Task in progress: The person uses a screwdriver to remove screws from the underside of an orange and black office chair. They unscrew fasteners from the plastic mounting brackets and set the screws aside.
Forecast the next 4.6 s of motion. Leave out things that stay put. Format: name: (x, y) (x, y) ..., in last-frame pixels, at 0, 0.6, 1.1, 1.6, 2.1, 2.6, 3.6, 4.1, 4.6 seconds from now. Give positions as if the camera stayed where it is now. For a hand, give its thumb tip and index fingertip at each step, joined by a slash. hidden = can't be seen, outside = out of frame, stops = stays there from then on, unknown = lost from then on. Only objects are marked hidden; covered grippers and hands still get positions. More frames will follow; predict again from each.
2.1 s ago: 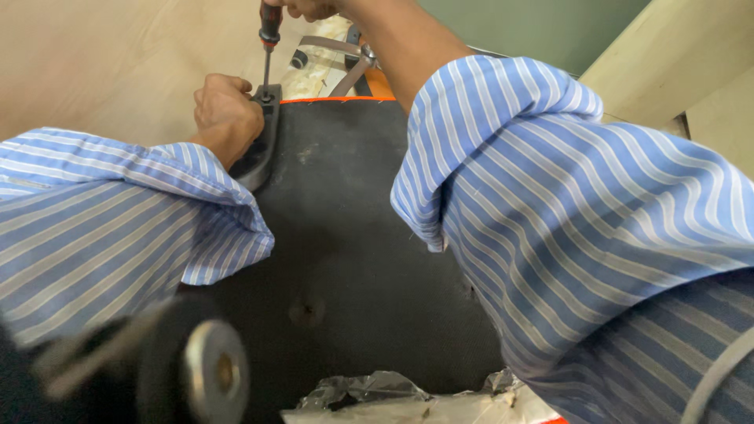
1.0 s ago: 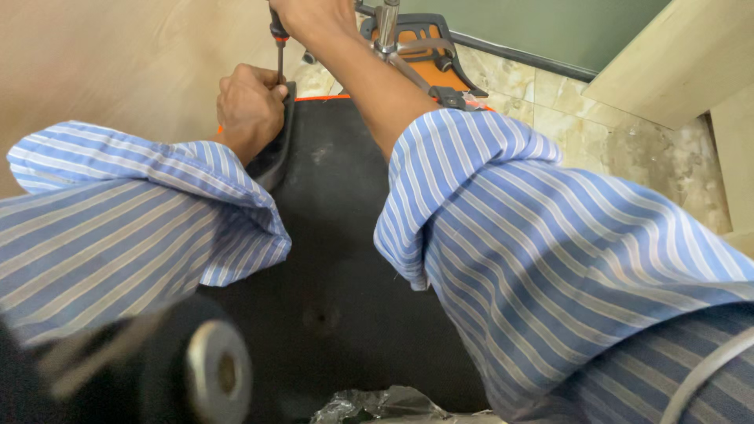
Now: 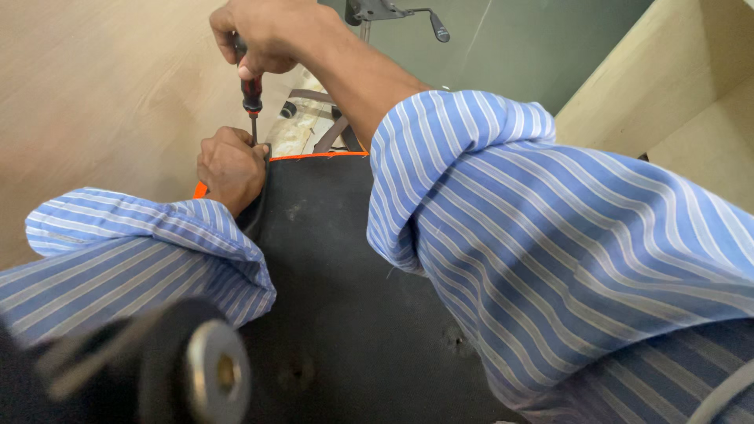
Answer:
red and black screwdriver: (251, 94) (253, 89) (247, 93) (245, 94) (254, 99) (265, 99) (259, 98) (264, 104) (258, 103)
right hand: (246, 72)/(241, 53) (228, 48)/(263, 57) (222, 59)/(235, 10) (246, 74)/(231, 53) (222, 80)/(228, 46) (231, 51)/(260, 36) (249, 66)/(239, 47) (243, 64)/(261, 52) (232, 69)/(255, 59)

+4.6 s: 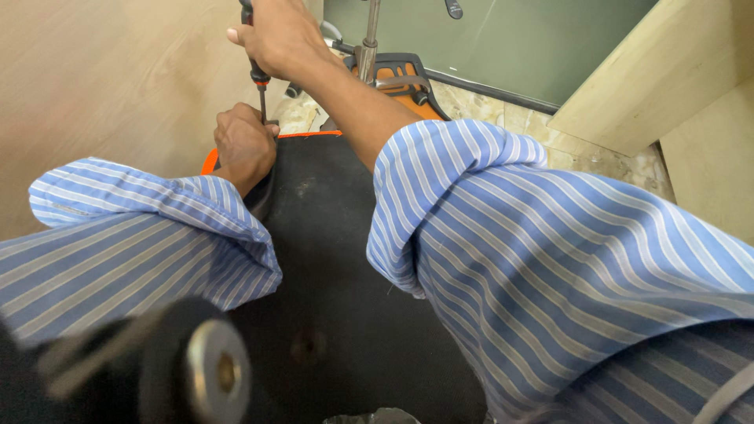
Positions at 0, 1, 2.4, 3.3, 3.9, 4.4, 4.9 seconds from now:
red and black screwdriver: (259, 73) (307, 82) (358, 134) (370, 135) (368, 143) (421, 181) (444, 189)
handful of black screws: hidden hidden hidden (271, 89) (258, 50) (269, 132) (275, 139)
left hand: (274, 127)/(262, 129) (285, 136)/(260, 142) (286, 118)/(273, 137) (262, 54)/(276, 63) (230, 10)/outside (249, 103)/(258, 102) (261, 103)/(274, 119)
right hand: (232, 34)/(257, 24) (310, 51)/(337, 19) (400, 119)/(407, 131) (416, 119)/(406, 132) (414, 114)/(400, 134) (422, 96)/(436, 145) (438, 117)/(435, 155)

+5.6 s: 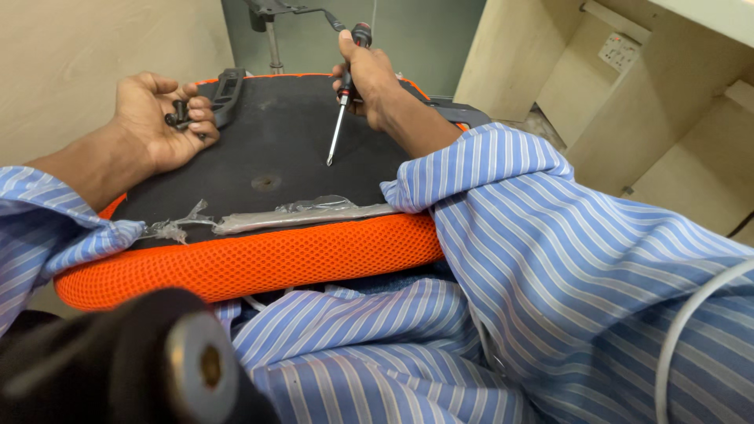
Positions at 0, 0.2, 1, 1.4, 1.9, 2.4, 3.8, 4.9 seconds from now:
red and black screwdriver: (346, 92) (346, 97) (334, 103) (325, 103) (311, 108) (304, 108) (278, 137) (281, 131)
handful of black screws: (180, 117) (202, 121) (142, 99) (168, 113) (176, 117) (184, 122) (189, 123) hidden
single black screw: hidden hidden hidden hidden hidden hidden (202, 123) (214, 94)
left hand: (173, 84)/(184, 89) (201, 100)/(204, 101) (149, 70)/(148, 68) (182, 91)/(180, 79) (242, 116)/(249, 130) (183, 76)/(194, 82) (176, 91)/(193, 92) (214, 96)/(225, 108)
right hand: (345, 32)/(347, 58) (346, 38)/(351, 62) (337, 55)/(333, 71) (320, 44)/(318, 75) (298, 55)/(308, 85) (288, 57)/(298, 76) (218, 117)/(216, 124) (218, 87)/(223, 109)

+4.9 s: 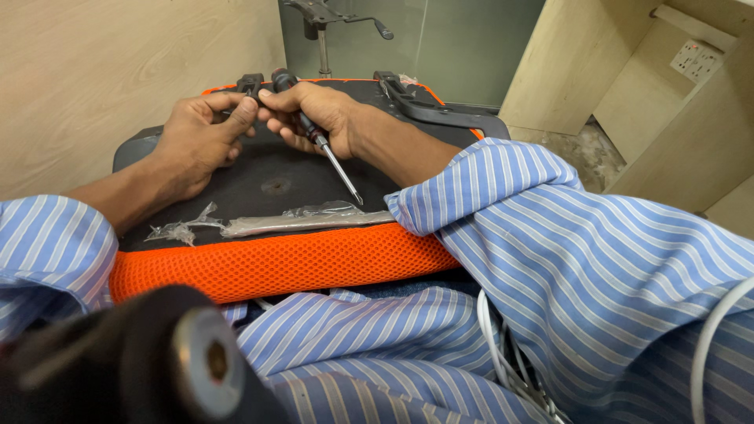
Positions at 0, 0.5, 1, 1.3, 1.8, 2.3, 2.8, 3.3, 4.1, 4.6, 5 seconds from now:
red and black screwdriver: (316, 135) (317, 154) (319, 155) (242, 158) (219, 177) (189, 182) (158, 201) (232, 178) (259, 179) (150, 200) (207, 192)
single black screw: (256, 99) (260, 137) (231, 147) (214, 160) (177, 159) (137, 158) (135, 176) hidden hidden hidden hidden
left hand: (255, 101)/(265, 113) (264, 135)/(260, 151) (251, 166)/(251, 155) (212, 158)/(216, 156) (173, 154)/(175, 162) (122, 139)/(126, 153) (127, 157)/(139, 167) (169, 177)/(173, 181) (149, 210)/(198, 202) (131, 189)/(155, 176) (130, 209)/(163, 184)
right hand: (260, 93)/(263, 113) (266, 141)/(274, 150) (253, 155)/(281, 152) (214, 225)/(261, 160) (188, 223)/(241, 195) (187, 217)/(188, 199) (155, 240)/(142, 231) (214, 213)/(241, 213) (236, 208)/(234, 184) (134, 229)/(135, 202) (181, 220)/(202, 198)

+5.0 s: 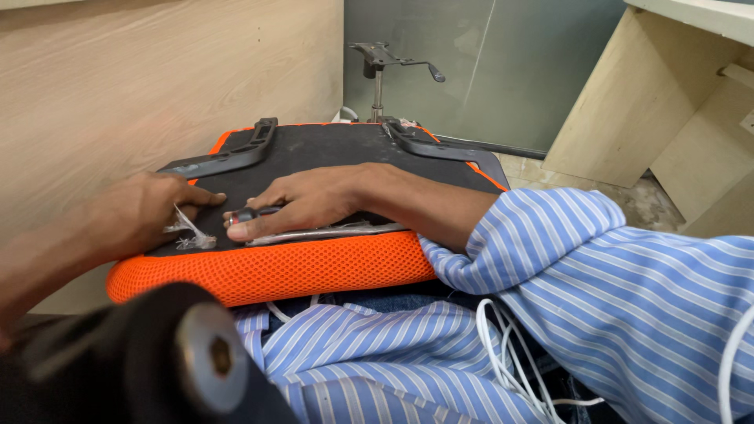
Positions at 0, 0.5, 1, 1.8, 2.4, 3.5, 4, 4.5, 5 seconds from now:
red and black screwdriver: (259, 213) (342, 192) (279, 213) (290, 197) hidden hidden hidden hidden (231, 212)
left hand: (186, 222)/(216, 200) (197, 246)/(250, 223) (199, 240)/(240, 224) (222, 218)/(225, 217) (204, 200)/(217, 201) (185, 181)/(199, 189) (185, 171)/(204, 174) (175, 201)/(186, 200) (170, 232)/(178, 230)
right hand: (237, 239)/(252, 217) (322, 216)/(313, 194) (269, 237)/(250, 210) (288, 217)/(261, 201) (316, 201)/(268, 200) (230, 263)/(174, 246) (225, 243)/(161, 247) (228, 236)/(176, 249) (215, 237)/(191, 241)

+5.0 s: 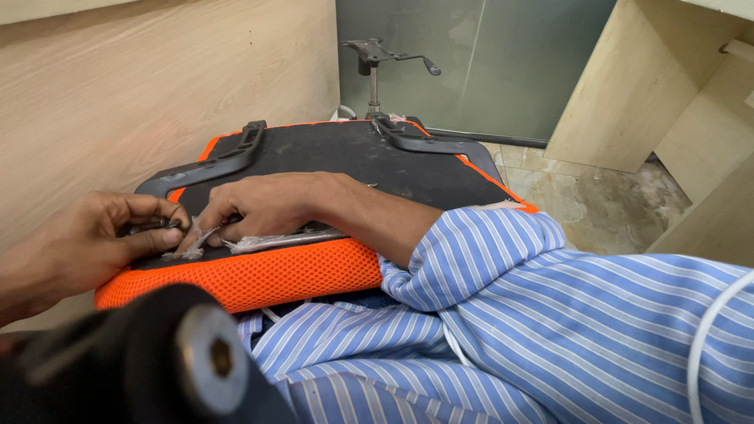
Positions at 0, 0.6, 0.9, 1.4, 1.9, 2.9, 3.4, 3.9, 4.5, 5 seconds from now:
red and black screwdriver: (233, 219) (238, 216) (238, 216) (238, 216) (246, 203) (206, 121) (198, 123) (202, 123) (196, 120) (192, 117)
left hand: (176, 241)/(184, 238) (177, 251)/(190, 243) (165, 257)/(175, 243) (159, 256)/(167, 240) (164, 258)/(184, 238) (180, 242)/(195, 236) (184, 241)/(188, 245) stops
right hand: (218, 245)/(195, 249) (225, 247)/(196, 237) (237, 237)/(218, 219) (239, 237)/(229, 223) (252, 226)/(238, 200) (180, 96)/(246, 8) (165, 98)/(234, 15) (174, 98)/(236, 16) (167, 93)/(229, 5) (166, 90)/(225, 2)

